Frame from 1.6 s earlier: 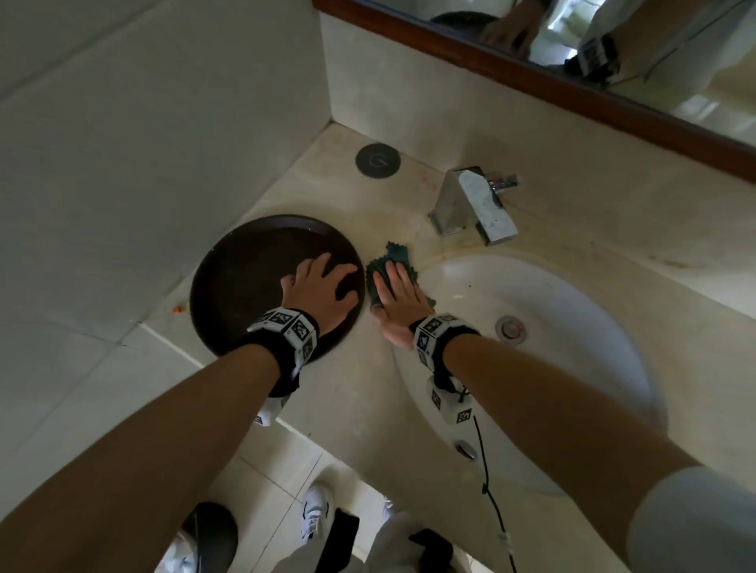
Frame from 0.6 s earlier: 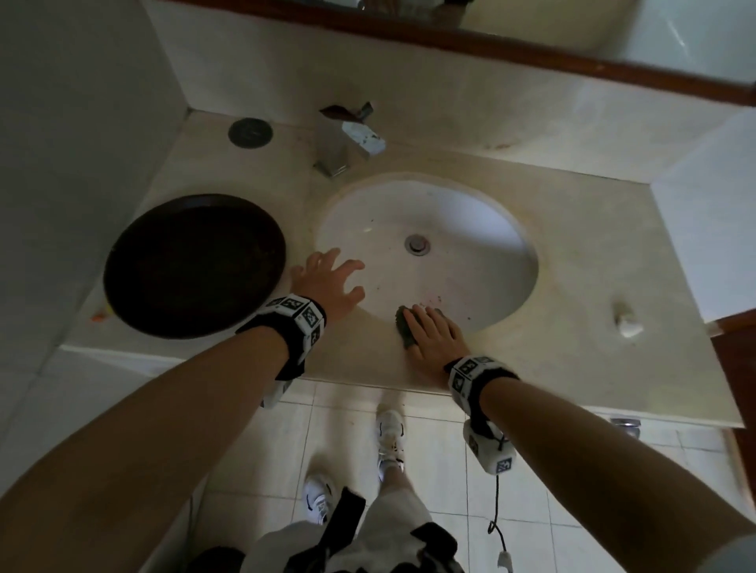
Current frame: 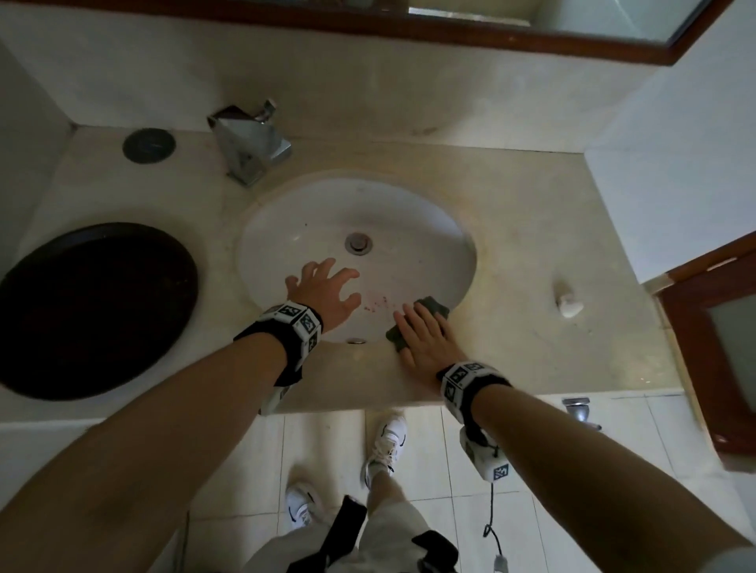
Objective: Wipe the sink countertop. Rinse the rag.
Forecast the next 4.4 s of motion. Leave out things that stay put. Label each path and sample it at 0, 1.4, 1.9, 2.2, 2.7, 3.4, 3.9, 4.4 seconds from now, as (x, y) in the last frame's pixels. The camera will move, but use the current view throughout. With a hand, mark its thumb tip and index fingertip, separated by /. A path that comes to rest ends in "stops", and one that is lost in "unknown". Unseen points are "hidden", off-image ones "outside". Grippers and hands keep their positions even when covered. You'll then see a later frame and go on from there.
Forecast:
dark green rag: (418, 319) (485, 215) (452, 171) (435, 166) (377, 212) (311, 215) (292, 226) (273, 237)
left hand: (358, 294)/(357, 273) (432, 216)/(422, 201) (401, 185)/(391, 176) (388, 182)/(378, 175) (362, 200)/(354, 192) (288, 187)/(290, 198) (276, 172)/(281, 185) (269, 179)/(271, 188)
right hand: (401, 344)/(396, 311) (471, 250)/(469, 220) (440, 203)/(436, 178) (431, 177)/(421, 181) (373, 173)/(366, 184) (330, 192)/(323, 196) (300, 144)/(302, 160) (267, 103)/(273, 126)

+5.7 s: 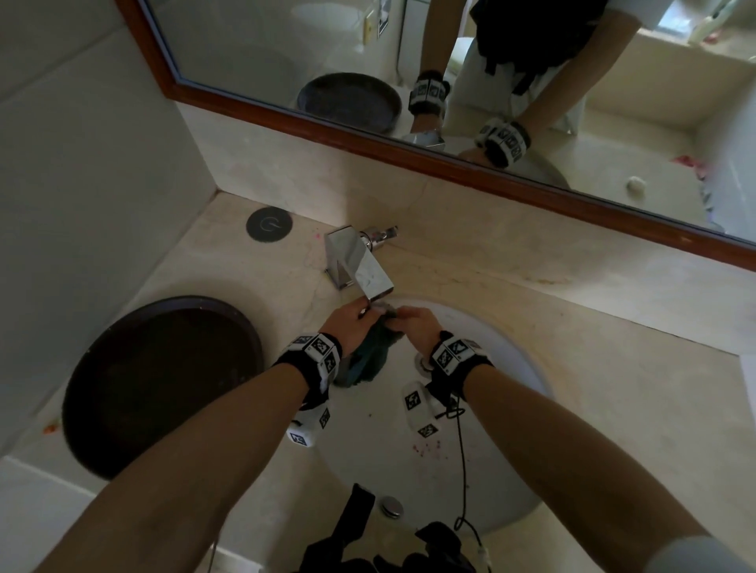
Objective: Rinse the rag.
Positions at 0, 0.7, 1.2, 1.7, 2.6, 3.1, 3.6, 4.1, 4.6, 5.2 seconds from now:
dark green rag: (371, 350) (387, 344) (371, 347) (352, 334) (402, 333) (405, 331) (345, 344) (385, 340) (403, 326) (352, 313)
left hand: (380, 306)/(379, 302) (379, 314)/(378, 311) (366, 301)/(360, 315) (319, 296)/(316, 307) (375, 305)/(372, 313) (374, 296)/(375, 303) (314, 298)/(316, 305) (360, 297)/(358, 299) (373, 300)/(372, 297) (335, 292)/(338, 296)
right hand: (387, 325)/(385, 323) (403, 312)/(404, 317) (371, 299)/(386, 327) (372, 312)/(378, 316) (444, 290)/(436, 309) (449, 290)/(442, 312) (381, 294)/(375, 312) (432, 288)/(426, 303) (444, 273)/(441, 288) (402, 248)/(399, 230)

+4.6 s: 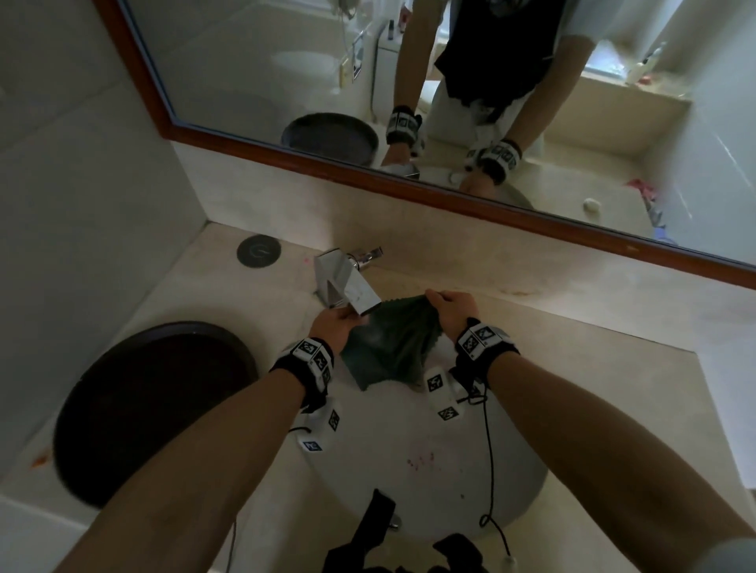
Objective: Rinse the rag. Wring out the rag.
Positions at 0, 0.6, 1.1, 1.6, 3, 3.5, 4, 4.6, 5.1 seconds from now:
dark green rag: (391, 340) (342, 330) (353, 345) (402, 385) (432, 377) (439, 350) (453, 352) (421, 362) (401, 358)
left hand: (362, 316)/(361, 314) (325, 311)/(328, 314) (325, 319)/(328, 329) (386, 340)/(380, 357) (413, 375)/(416, 335) (436, 361)/(434, 355) (442, 378)/(434, 380) (421, 334)/(421, 362) (416, 338)/(412, 366)
right hand: (427, 288)/(425, 303) (387, 267)/(383, 251) (388, 287)/(387, 290) (426, 333)/(425, 345) (441, 354)/(438, 353) (458, 332)/(455, 325) (485, 334)/(479, 330) (442, 322)/(412, 342) (419, 315)/(429, 344)

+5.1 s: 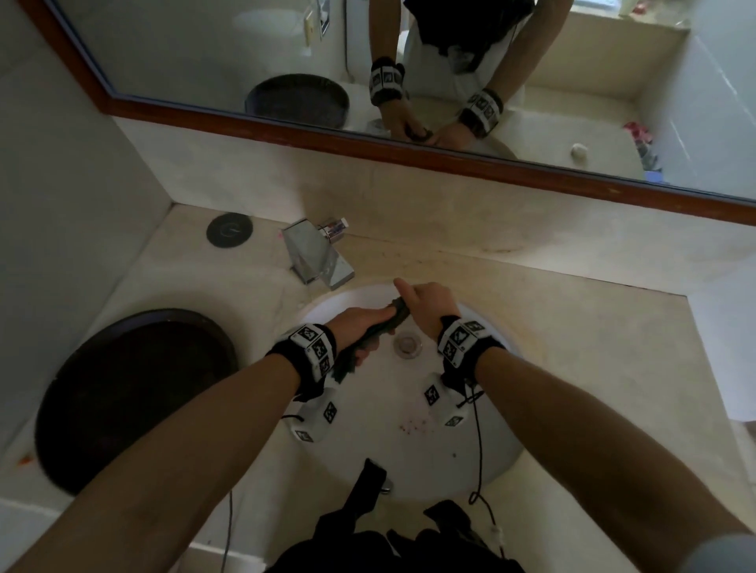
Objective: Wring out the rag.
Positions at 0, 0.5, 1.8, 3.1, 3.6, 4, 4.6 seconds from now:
dark green rag: (380, 327) (408, 319) (398, 320) (395, 322) (438, 346) (422, 367) (262, 364)
left hand: (394, 305)/(392, 335) (406, 308)/(382, 331) (397, 319)/(381, 326) (393, 311)/(364, 326) (408, 331)/(397, 330) (395, 364)/(386, 352) (216, 374)/(222, 363)
right hand: (397, 282)/(408, 311) (414, 314)/(420, 324) (389, 305)/(403, 325) (395, 317)/(398, 328) (435, 331)/(431, 348) (416, 350)/(411, 353) (275, 358)/(273, 352)

